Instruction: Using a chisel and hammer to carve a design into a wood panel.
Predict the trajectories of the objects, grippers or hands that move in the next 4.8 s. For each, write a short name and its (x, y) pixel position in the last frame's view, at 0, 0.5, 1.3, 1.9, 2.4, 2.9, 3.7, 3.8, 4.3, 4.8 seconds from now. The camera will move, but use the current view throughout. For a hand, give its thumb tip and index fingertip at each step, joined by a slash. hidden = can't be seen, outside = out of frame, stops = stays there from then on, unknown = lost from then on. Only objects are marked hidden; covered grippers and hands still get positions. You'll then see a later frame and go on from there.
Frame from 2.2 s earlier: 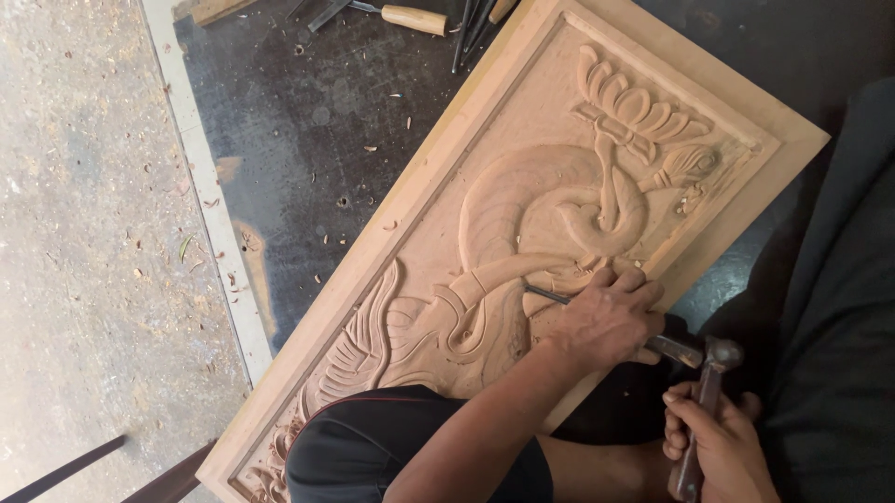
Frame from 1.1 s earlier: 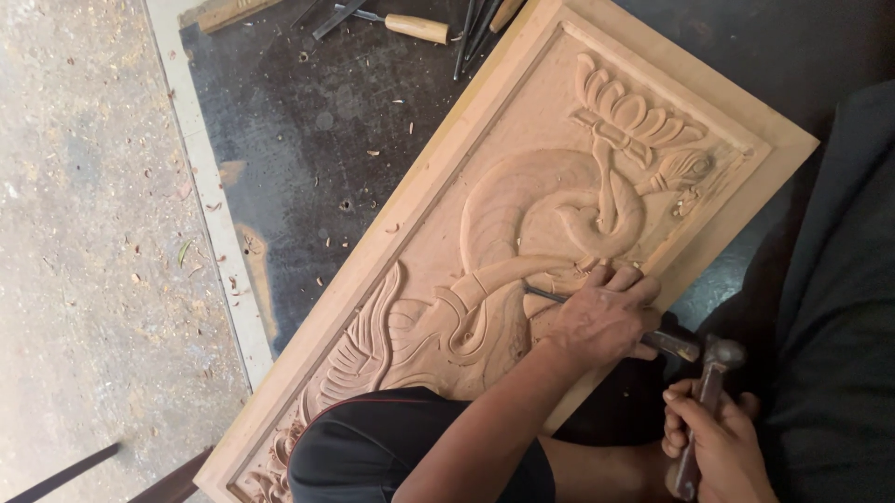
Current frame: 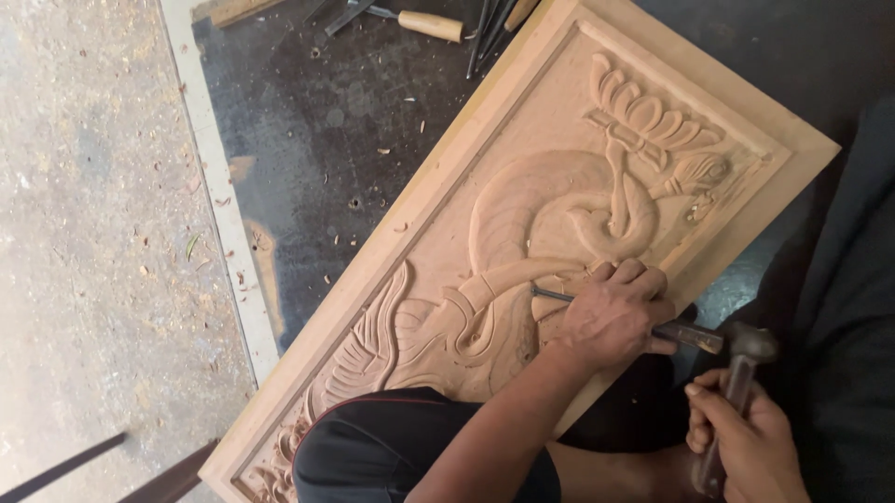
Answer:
dark-handled carving chisel: (629, 317) (629, 309) (636, 302) (629, 299) (636, 289) (639, 287) (634, 274) (635, 273) (633, 271) (627, 266)
ball-peen hammer: (734, 388) (745, 373) (762, 360) (747, 354) (760, 340) (769, 330) (770, 316) (787, 311) (772, 309) (766, 299)
left hand: (668, 359)/(666, 318) (674, 341)/(659, 307) (686, 331)/(658, 299) (668, 325)/(646, 295) (581, 297)/(592, 297) (583, 290)/(581, 294) (587, 283)/(605, 284) (582, 281)/(605, 281) (582, 281)/(604, 279) (578, 276)/(589, 283)
right hand: (693, 387)/(698, 383) (697, 373)/(702, 369) (706, 363)/(712, 358) (703, 357)/(711, 356) (715, 350)/(721, 342) (729, 337)/(735, 333) (724, 327)/(729, 323) (731, 320)/(735, 314) (727, 321)/(733, 316) (721, 312)/(728, 305)

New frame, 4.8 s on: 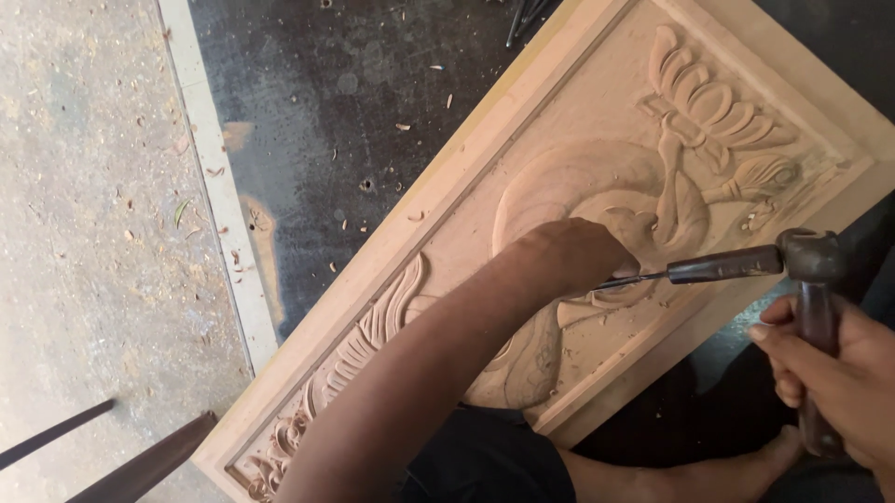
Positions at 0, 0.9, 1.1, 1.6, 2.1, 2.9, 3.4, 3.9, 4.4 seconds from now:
dark-handled carving chisel: (674, 272) (657, 253) (654, 252) (649, 249) (646, 246) (636, 233) (627, 229) (620, 227) (611, 226)
ball-peen hammer: (817, 321) (825, 275) (822, 269) (813, 259) (804, 250) (801, 220) (769, 208) (744, 200) (727, 191)
left hand: (616, 277)/(626, 285) (571, 274)/(614, 269) (573, 273)/(613, 269) (563, 276)/(610, 267) (565, 274)/(609, 266) (553, 269)/(602, 249) (551, 273)/(595, 257) (555, 276)/(591, 253) (551, 280)/(582, 250)
right hand: (763, 329)/(770, 322) (753, 297)/(763, 287) (759, 290)/(768, 282) (754, 283)/(768, 271) (753, 274)/(764, 262) (747, 251)/(763, 236) (732, 244)/(748, 228) (723, 244)/(731, 221) (702, 233)/(726, 216)

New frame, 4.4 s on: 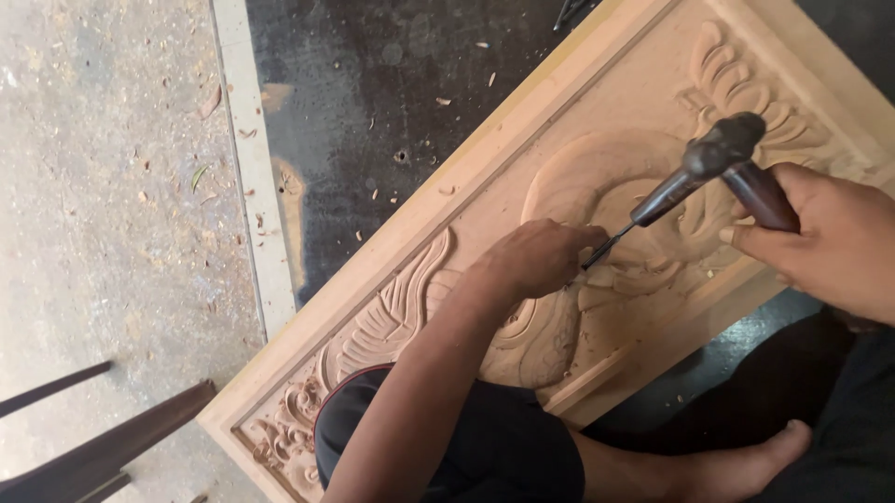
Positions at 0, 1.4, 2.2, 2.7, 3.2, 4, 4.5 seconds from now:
dark-handled carving chisel: (640, 217) (612, 215) (604, 216) (599, 215) (592, 214) (589, 218) (583, 219)
ball-peen hammer: (758, 193) (711, 174) (706, 168) (694, 168) (678, 170) (664, 174) (653, 179)
left hand: (575, 264)/(608, 238) (565, 276)/(587, 236) (565, 275)/(583, 244) (563, 278)/(578, 244) (562, 280)/(573, 239) (555, 279)/(569, 242) (557, 283)/(564, 245)
right hand: (729, 231)/(753, 217) (703, 213)/(735, 210) (706, 208)/(736, 202) (699, 207)/(727, 202) (686, 207)/(713, 205) (680, 208)/(705, 210) (673, 210)/(691, 208)

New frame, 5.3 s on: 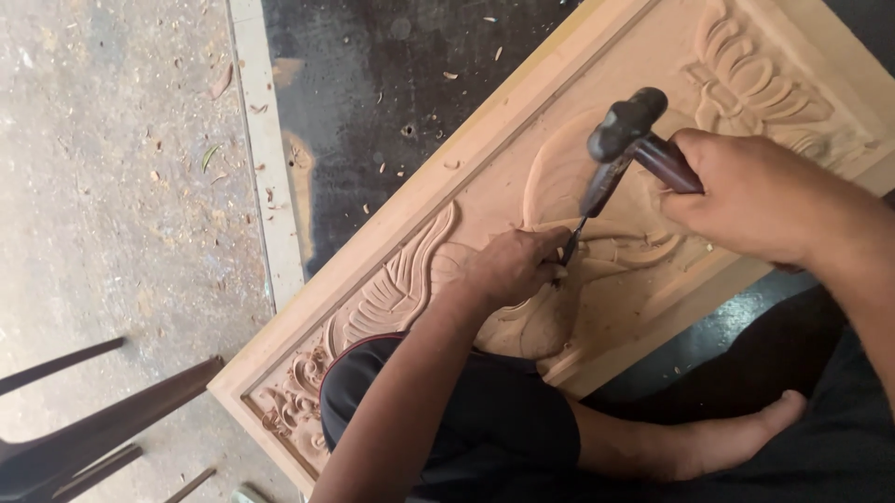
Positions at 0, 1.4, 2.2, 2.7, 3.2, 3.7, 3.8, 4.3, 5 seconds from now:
dark-handled carving chisel: (589, 210) (598, 219) (602, 224) (603, 230) (607, 233) (612, 230) (608, 232) (606, 237) (598, 235)
ball-peen hammer: (664, 162) (697, 180) (701, 194) (704, 204) (707, 215) (736, 206) (718, 217) (705, 219) (722, 211)
left hand: (559, 272)/(566, 241) (553, 277)/(568, 248) (553, 283)/(577, 244) (554, 285)/(575, 245) (554, 285)/(581, 246) (555, 282)/(582, 246) (554, 283)/(578, 252) (550, 287)/(576, 256) (544, 287)/(568, 256)
right hand: (668, 199)/(692, 197) (682, 216)/(702, 213) (680, 229)/(702, 218) (681, 237)/(695, 229) (684, 239)/(695, 230) (687, 243)/(698, 234) (686, 249)/(699, 235) (681, 243)/(692, 233) (684, 246)/(702, 238)

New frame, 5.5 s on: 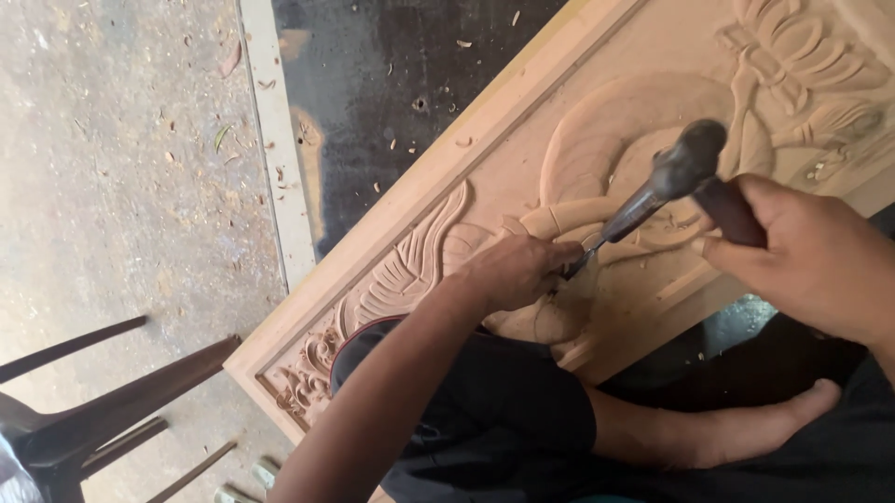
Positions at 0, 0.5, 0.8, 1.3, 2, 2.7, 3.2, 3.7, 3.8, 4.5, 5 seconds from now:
dark-handled carving chisel: (613, 231) (607, 233) (606, 229) (607, 227) (590, 230) (600, 225) (593, 224) stops
ball-peen hammer: (727, 210) (712, 208) (721, 204) (717, 207) (870, 400) (726, 210) (701, 199) (704, 184) (699, 193) (711, 180) (707, 173)
left hand: (557, 284)/(580, 252) (552, 286)/(579, 252) (549, 285)/(574, 252) (548, 283)/(574, 253) (537, 280)/(559, 264) (548, 270)/(569, 251) (544, 273)/(562, 253) stops
right hand: (705, 243)/(734, 238) (698, 242)/(721, 238) (699, 244)/(717, 237) (690, 245)/(715, 243) (810, 401)/(813, 392) (695, 239)/(714, 234) (683, 225)/(690, 217) (669, 220)/(683, 205) (681, 229)/(692, 215) (673, 225)/(682, 215) (674, 223)/(679, 214)

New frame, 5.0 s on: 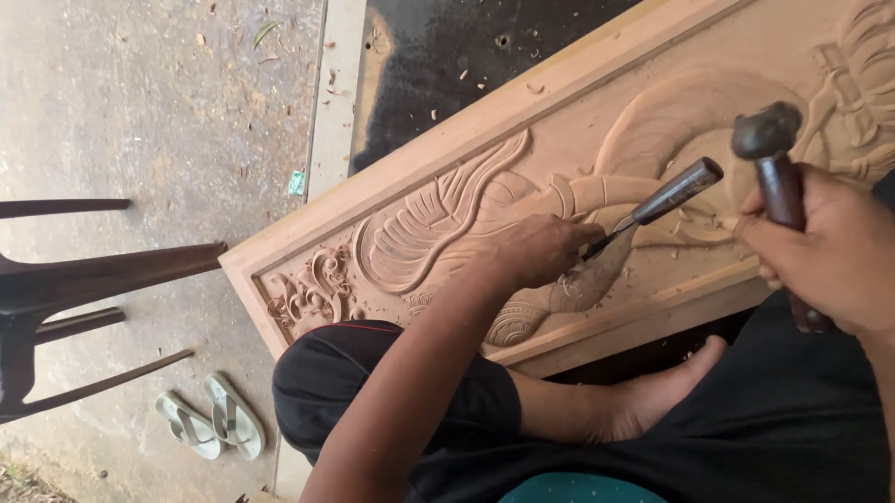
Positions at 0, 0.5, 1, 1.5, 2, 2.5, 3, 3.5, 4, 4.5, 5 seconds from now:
dark-handled carving chisel: (640, 215) (638, 220) (630, 220) (625, 222) (621, 222) (615, 220) (607, 219) (598, 220) (584, 219) (576, 220) (573, 227)
ball-peen hammer: (782, 194) (782, 194) (763, 199) (743, 203) (730, 200) (709, 196) (690, 191) (681, 181) (671, 169) (653, 173) (648, 185)
left hand: (577, 259)/(599, 240) (577, 262)/(597, 244) (574, 267)/(594, 244) (571, 269)/(588, 250) (570, 272)/(585, 254) (569, 277)/(581, 254) (566, 276)/(577, 252) (563, 278)/(573, 253) (562, 275)/(564, 256) (560, 278)/(560, 260) (560, 285)/(557, 265)
right hand: (733, 236)/(739, 228) (725, 236)/(737, 227) (730, 239)/(745, 229) (711, 234)/(737, 227) (702, 237)/(747, 236) (697, 227)/(725, 220) (688, 214)/(720, 210) (672, 221)/(709, 214) (668, 222)/(689, 219) (655, 212)/(684, 205) (657, 220)/(683, 211)

